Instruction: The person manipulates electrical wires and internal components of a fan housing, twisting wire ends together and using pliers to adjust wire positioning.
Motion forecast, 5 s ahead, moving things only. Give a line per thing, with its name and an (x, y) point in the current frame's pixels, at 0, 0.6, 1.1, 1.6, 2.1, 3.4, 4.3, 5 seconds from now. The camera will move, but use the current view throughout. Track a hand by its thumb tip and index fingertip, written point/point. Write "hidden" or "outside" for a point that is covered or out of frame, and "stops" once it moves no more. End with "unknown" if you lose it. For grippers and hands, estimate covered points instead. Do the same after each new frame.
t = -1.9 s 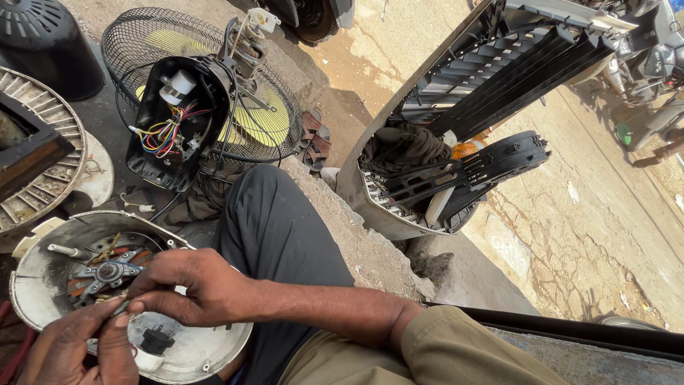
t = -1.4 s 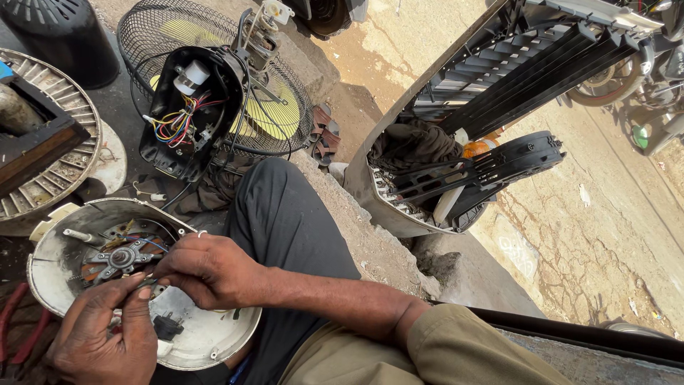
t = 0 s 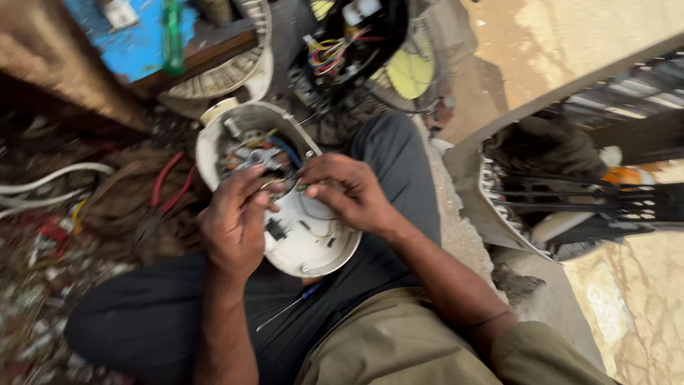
thin red motor wire: (274, 184) (290, 183) (297, 184) (298, 184) (291, 181) (288, 189) (289, 190) (282, 188)
thin black motor wire: (300, 207) (298, 213) (301, 218) (301, 220) (299, 215) (299, 213) (313, 217) (308, 217)
left hand: (263, 189)/(260, 163) (286, 183)/(284, 178) (293, 188)/(286, 182) (294, 189)/(286, 184) (283, 183)/(281, 183) (281, 191)/(278, 194) (286, 192)/(282, 184) (288, 192)/(284, 182)

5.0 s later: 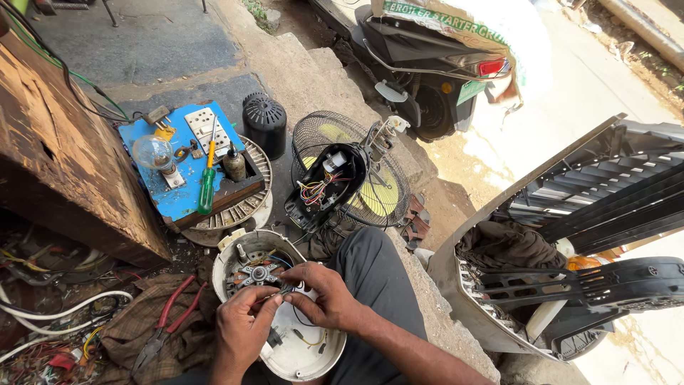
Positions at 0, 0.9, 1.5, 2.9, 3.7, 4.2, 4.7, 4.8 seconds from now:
thin red motor wire: (274, 294) (276, 298) (271, 303) (270, 302) (281, 293) (277, 297) (266, 309) (266, 310)

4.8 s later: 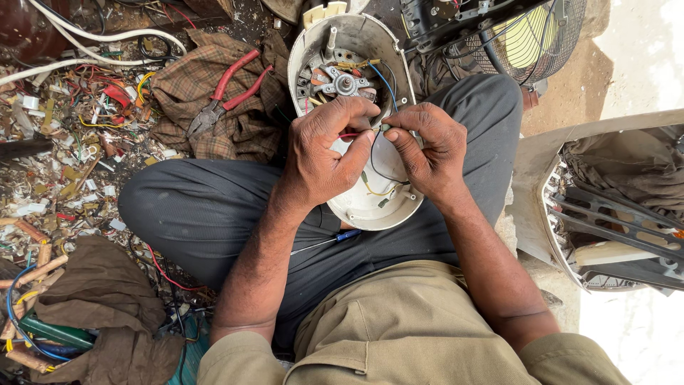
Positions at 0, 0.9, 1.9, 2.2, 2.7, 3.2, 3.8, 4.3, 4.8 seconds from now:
thin red motor wire: (351, 135) (367, 124) (370, 135) (360, 135) (374, 141) (375, 141) (372, 133) (386, 148) (400, 155)
thin black motor wire: (372, 161) (376, 161) (380, 173) (382, 175) (383, 177) (380, 175) (381, 175) (390, 179) (389, 185)
left hand: (368, 132)/(372, 108) (369, 137)/(374, 111) (371, 138)/(377, 116) (376, 138)/(379, 120) (381, 142)/(378, 137) (379, 138)/(379, 129) (370, 129)/(371, 118) (398, 154)/(394, 135) (396, 159)/(399, 148)
right hand: (385, 133)/(388, 122) (379, 134)/(383, 123) (394, 145)/(393, 133) (390, 145)/(398, 124) (393, 145)/(395, 131) (388, 144)/(395, 131) (396, 141)/(402, 134) (405, 163)/(409, 143) (424, 161)/(422, 156)

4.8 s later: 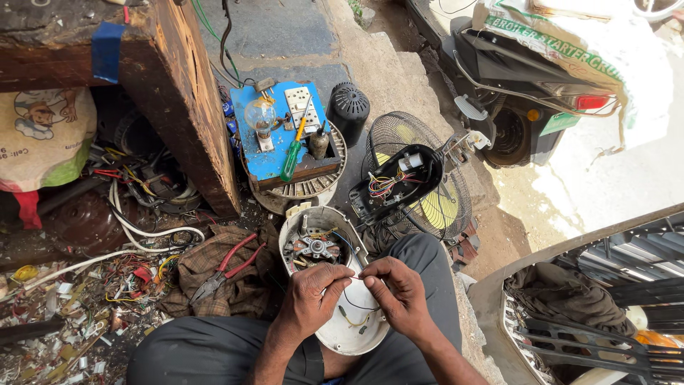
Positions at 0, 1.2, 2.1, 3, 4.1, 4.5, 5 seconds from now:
red-handled pliers: (226, 268) (226, 268) (226, 268) (226, 268) (232, 253) (205, 337) (394, 348)
thin red motor wire: (352, 278) (353, 280) (350, 279) (358, 277) (343, 269) (336, 270) (349, 286)
left hand: (348, 280)/(349, 272) (355, 283)/(351, 277) (351, 279)/(347, 273) (349, 280)/(344, 263) (228, 247)/(225, 247) (214, 311)/(188, 313) outside
right hand: (369, 279)/(367, 277) (370, 283)/(364, 279) (368, 283)/(366, 272) (379, 276)/(374, 275) (386, 273)/(381, 273) (376, 273)/(371, 276) (384, 299)/(376, 304)

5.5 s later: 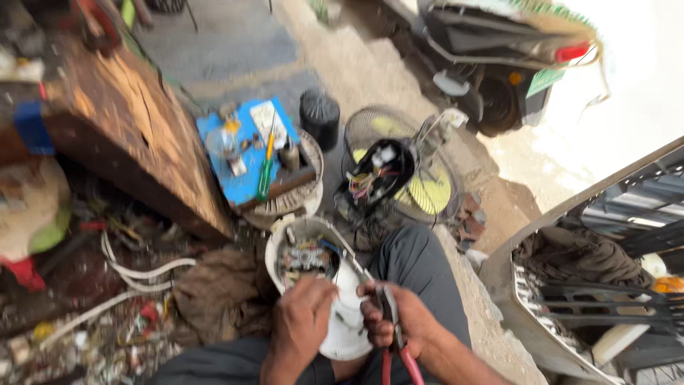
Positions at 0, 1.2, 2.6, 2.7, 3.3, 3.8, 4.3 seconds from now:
red-handled pliers: (397, 337) (374, 307) (391, 304) (390, 302) (435, 340) (434, 335) (434, 335)
thin red motor wire: hidden (325, 274) hidden hidden (341, 269) (343, 270) (357, 276)
left hand: (333, 286)/(333, 281) (321, 276)/(322, 278) (368, 283)/(353, 271) (366, 283)/(351, 267) (333, 271)/(336, 270) (335, 272)/(333, 276) (342, 277)/(338, 282)
right hand: (373, 280)/(362, 292) (391, 343)/(371, 324) (390, 317)/(387, 297) (390, 321)/(385, 295) (464, 369)/(446, 363) (445, 338)/(457, 329) (383, 276)/(381, 277)

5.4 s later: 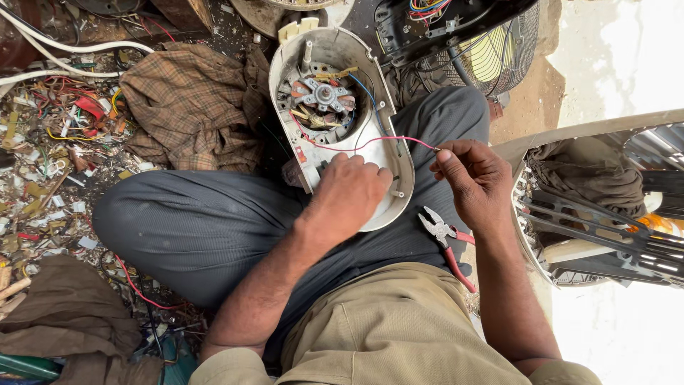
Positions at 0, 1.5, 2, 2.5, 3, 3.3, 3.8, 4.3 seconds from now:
thin red motor wire: (374, 140) (372, 139) (377, 135) (358, 153) (359, 154) (361, 155) (361, 156) (353, 164)
left hand: (374, 185)/(376, 184) (377, 198)/(369, 197) (364, 199)/(363, 188) (241, 100)/(223, 82) (229, 97)/(225, 84) (226, 101)/(221, 89) (192, 103)/(185, 94) (170, 82)/(149, 73)
right hand: (444, 155)/(440, 154) (438, 161)/(436, 159) (444, 163)/(442, 161) (433, 178)/(433, 176) (433, 180)/(434, 179) (435, 182)/(435, 179) (432, 182)/(434, 181) (428, 201)/(429, 193)

